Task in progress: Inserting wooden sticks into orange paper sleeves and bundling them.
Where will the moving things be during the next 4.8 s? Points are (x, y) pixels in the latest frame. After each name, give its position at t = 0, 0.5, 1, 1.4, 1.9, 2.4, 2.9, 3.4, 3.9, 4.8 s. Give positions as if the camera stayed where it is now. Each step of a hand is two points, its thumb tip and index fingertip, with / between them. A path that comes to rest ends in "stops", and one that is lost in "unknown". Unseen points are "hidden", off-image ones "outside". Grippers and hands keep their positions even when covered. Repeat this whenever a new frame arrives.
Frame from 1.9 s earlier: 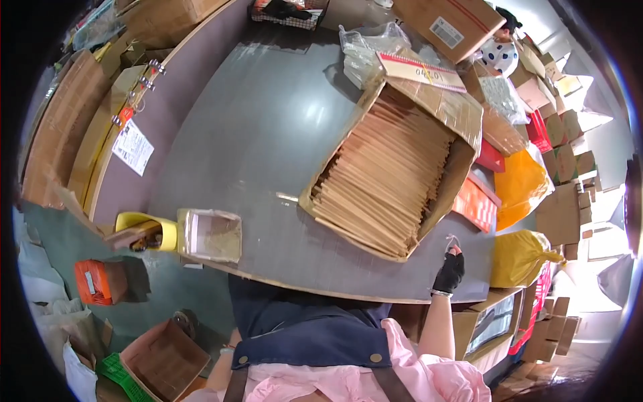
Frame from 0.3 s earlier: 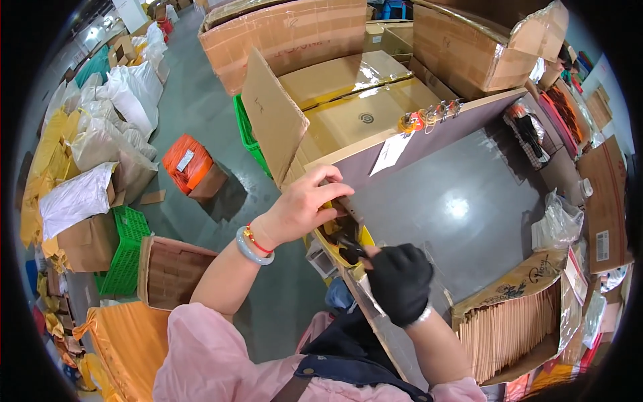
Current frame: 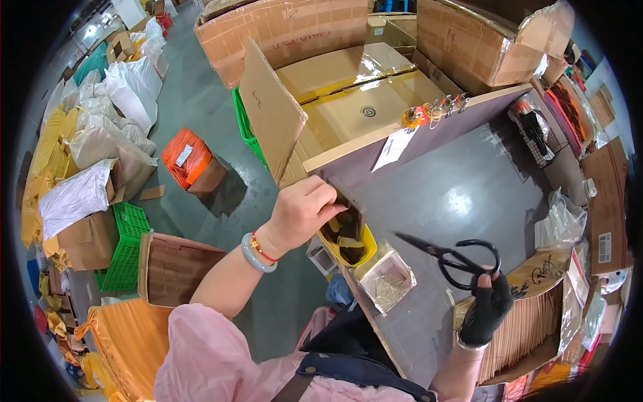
black scissors: (450, 257) (430, 256) (441, 244) (441, 244) (441, 244) (441, 244) (441, 244) (441, 244) (441, 244) (343, 233)
dark smartphone: (342, 199) (338, 199) (340, 195) (421, 198) (454, 245) (459, 257) (399, 224) (344, 211) stops
beige finger cot: hidden hidden hidden hidden hidden hidden hidden (322, 285) (348, 297) (384, 311)
orange finger cot: hidden hidden hidden hidden hidden hidden (315, 207) (357, 267) (433, 342) (433, 353)
left hand: (338, 212)/(333, 200) (325, 222)/(338, 224) (327, 227)/(330, 224) (313, 213)/(320, 205) (318, 228)/(332, 225) (313, 230)/(311, 227) (282, 216)/(313, 205) (325, 283)/(344, 269) (414, 330)/(430, 321) (342, 221)/(344, 202)
right hand: (479, 273)/(477, 274) (446, 276)/(449, 274) (348, 213)/(359, 193) (448, 214)/(455, 204) (488, 260)/(490, 248) (487, 273)/(486, 267) (411, 244)/(421, 228) (388, 256)/(396, 239) (438, 344)/(435, 342) (438, 353)/(434, 352)

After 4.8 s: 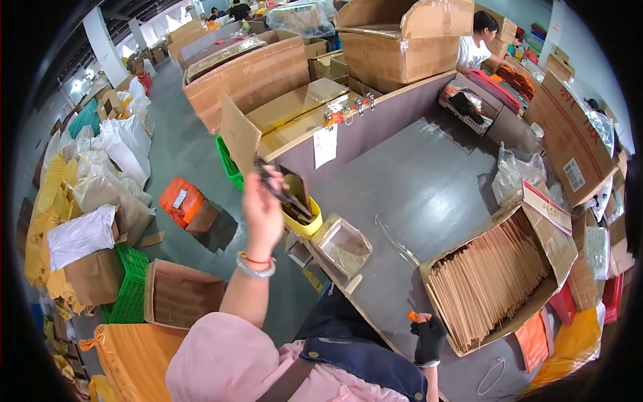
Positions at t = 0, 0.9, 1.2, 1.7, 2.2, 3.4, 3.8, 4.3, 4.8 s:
black scissors: (281, 192) (271, 201) stops
beige finger cot: (354, 283) (347, 282) (373, 305) (401, 324) (407, 309) (415, 332) (418, 328) (429, 328) (439, 327)
orange finger cot: (415, 317) (394, 305) stops
left hand: (278, 182)/(278, 172) (337, 288)/(332, 286) (363, 305)/(363, 306) (381, 322)/(389, 317) (398, 318)/(400, 316) (406, 330)/(403, 325) (412, 325)/(413, 320) (408, 331)/(424, 326) (439, 324)/(441, 322)
right hand: (420, 316)/(417, 316) (398, 314)/(405, 305) (385, 313)/(384, 307) (385, 329)/(385, 320) (399, 328)/(393, 327) (411, 337)/(412, 333) (406, 337)/(412, 332) (410, 337)/(414, 338) (423, 339)/(431, 337)

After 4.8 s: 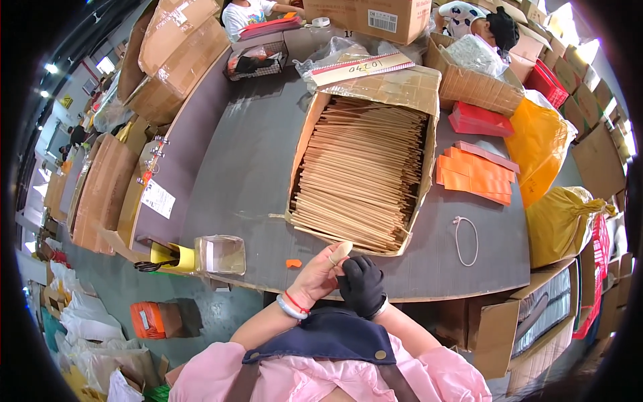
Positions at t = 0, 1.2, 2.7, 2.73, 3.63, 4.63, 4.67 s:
beige finger cot: (341, 252) (340, 244) (333, 257) (334, 257) (327, 258) (321, 257) (321, 257)
left hand: (339, 250)/(346, 245) (339, 233)/(362, 243) (341, 248)/(332, 239) (340, 248)/(331, 239) (335, 252)/(336, 251) (327, 249)/(329, 253) (327, 249)/(328, 254)
right hand: (337, 274)/(342, 266) (346, 259)/(349, 255) (347, 252)/(340, 250) (347, 252)/(339, 252) (345, 257)/(343, 250) (344, 254)/(339, 258) (344, 254)/(339, 258)

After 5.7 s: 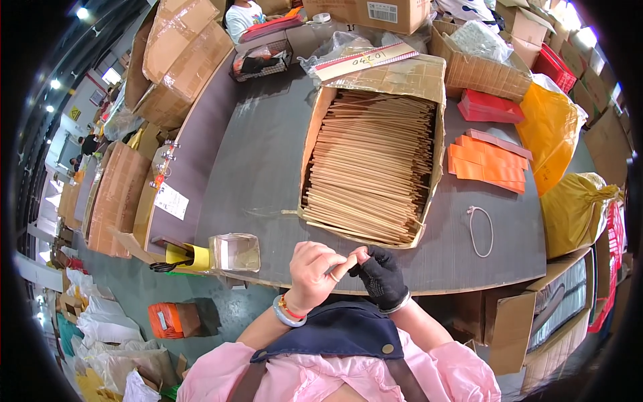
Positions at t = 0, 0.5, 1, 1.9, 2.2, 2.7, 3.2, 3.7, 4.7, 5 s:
beige finger cot: (344, 267) (346, 267) (347, 268) (328, 247) (348, 249) (349, 256) (287, 267) (303, 278) (315, 277) (313, 275)
orange finger cot: hidden hidden hidden hidden (306, 258) (306, 258) (307, 258) (309, 260) (320, 277) (322, 274)
left hand: (352, 259)/(342, 261) (355, 258)/(345, 264) (355, 260)/(343, 266) (335, 241)/(330, 245) (351, 239)/(358, 243) (353, 247)/(355, 246) (289, 260)/(296, 258) (309, 271)/(303, 261) (321, 271)/(324, 272) (318, 269)/(322, 271)
right hand: (360, 253)/(351, 260) (361, 254)/(352, 259) (363, 253)/(352, 257) (357, 259)/(352, 258) (355, 262)/(357, 258) (347, 277)/(351, 273) (316, 263)/(317, 258) (320, 262)/(321, 260) (326, 267)/(325, 269) (325, 264)/(321, 267)

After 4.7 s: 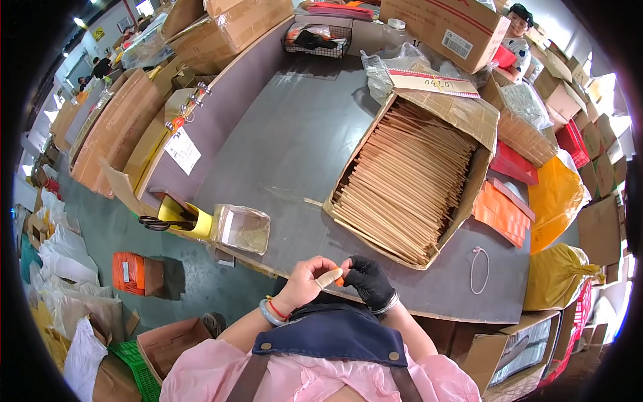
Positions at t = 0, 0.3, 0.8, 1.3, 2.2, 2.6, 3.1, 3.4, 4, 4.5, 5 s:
beige finger cot: (330, 277) (327, 274) (328, 279) (332, 288) (331, 281) (335, 272) (354, 296) (345, 289) (349, 173) (365, 162) (355, 199)
orange finger cot: (340, 279) (343, 276) (344, 282) (344, 280) (364, 276) (366, 249) (362, 253) (353, 211) (337, 147) (358, 134) (361, 184)
cardboard box of wooden sticks: (408, 177) (408, 177) (408, 177) (408, 177) (408, 177) (408, 177) (408, 177) (408, 177) (407, 177) (427, 173) (438, 173)
left hand: (338, 272)/(340, 274) (335, 269)/(338, 272) (339, 274)/(341, 283) (343, 281)/(343, 287) (341, 275)/(363, 276) (345, 255)/(369, 248) (366, 297)/(361, 250) (358, 294)/(352, 273) (361, 170)/(338, 144) (373, 157)/(352, 132) (359, 193)/(361, 185)
right hand: (343, 270)/(338, 271) (345, 267)/(336, 268) (345, 272)/(342, 279) (345, 274)/(344, 275) (355, 274)/(348, 274) (364, 259)/(368, 254) (359, 264)/(363, 261) (349, 271)/(353, 267) (449, 210)/(453, 212) (461, 212)/(463, 215) (486, 263)/(493, 263)

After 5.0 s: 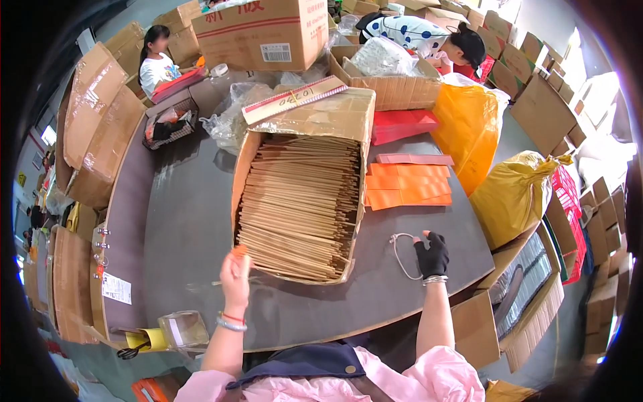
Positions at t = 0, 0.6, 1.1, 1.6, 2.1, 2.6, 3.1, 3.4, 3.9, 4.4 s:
beige finger cot: (245, 264) (310, 291) (322, 296) (326, 302) (241, 264) (236, 262) (341, 300) (319, 316) (294, 303) (288, 290)
orange finger cot: (239, 251) (330, 273) (340, 276) (328, 276) (224, 248) (227, 249) (306, 246) hidden hidden hidden
white cord loop: (406, 255) (440, 255) stops
stack of orange paper sleeves: (409, 198) (409, 198) (409, 198) (409, 198) (407, 201) (407, 212) (364, 228) (310, 290) (314, 314) (312, 304)
left hand: (245, 258)/(244, 250) (311, 280)/(334, 271) (323, 283)/(343, 272) (334, 295)/(331, 274) (239, 257)/(224, 246) (235, 253)/(228, 243) (348, 289)/(311, 243) (330, 315)/(326, 270) (299, 296)/(316, 290) (296, 280)/(307, 275)
right hand: (417, 239)/(425, 234) (401, 273)/(404, 267) (341, 285)/(345, 284) (389, 224)/(392, 202) (398, 215)/(395, 193) (394, 226)/(386, 202) (355, 249)/(360, 201) (332, 268)/(321, 254) (328, 323)/(328, 317) (360, 362)/(362, 356)

